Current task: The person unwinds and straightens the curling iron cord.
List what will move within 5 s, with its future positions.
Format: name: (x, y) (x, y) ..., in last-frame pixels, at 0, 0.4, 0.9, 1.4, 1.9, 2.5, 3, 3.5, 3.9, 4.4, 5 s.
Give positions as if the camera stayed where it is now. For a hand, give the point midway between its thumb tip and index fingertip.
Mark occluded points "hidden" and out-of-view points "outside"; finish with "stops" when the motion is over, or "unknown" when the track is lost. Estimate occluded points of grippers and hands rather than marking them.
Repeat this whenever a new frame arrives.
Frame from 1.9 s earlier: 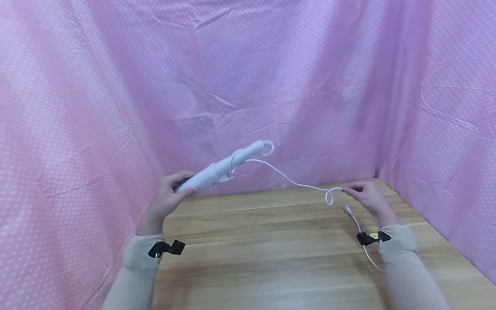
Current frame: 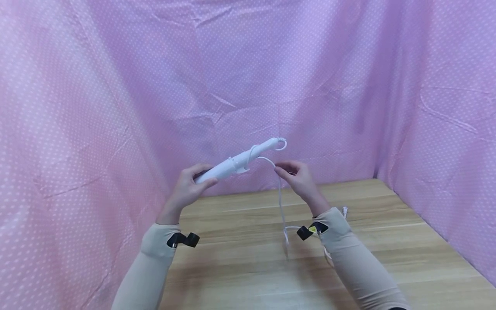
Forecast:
white curling iron with cord: (236, 162) (238, 164) (236, 164) (240, 165) (237, 178) (245, 201) (237, 167) (219, 162) (204, 159) (195, 172) (200, 213)
left hand: (214, 175) (215, 178) (214, 177) (217, 178) (214, 188) (218, 205) (213, 181) (200, 177) (186, 176) (180, 190) (185, 227)
right hand: (274, 168) (271, 173) (278, 197) (293, 204) (330, 174) (337, 165) (300, 215) (330, 204) (359, 190) (365, 188) (344, 197)

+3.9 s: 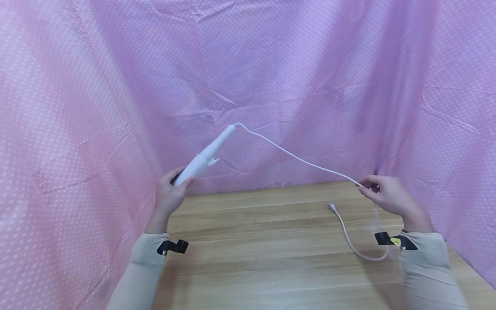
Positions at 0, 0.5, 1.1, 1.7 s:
white curling iron with cord: (205, 157) (196, 170) (200, 210) (205, 226)
left hand: (186, 174) (181, 188) (185, 225) (191, 240)
right hand: (360, 190) (366, 188) (344, 197) (338, 206)

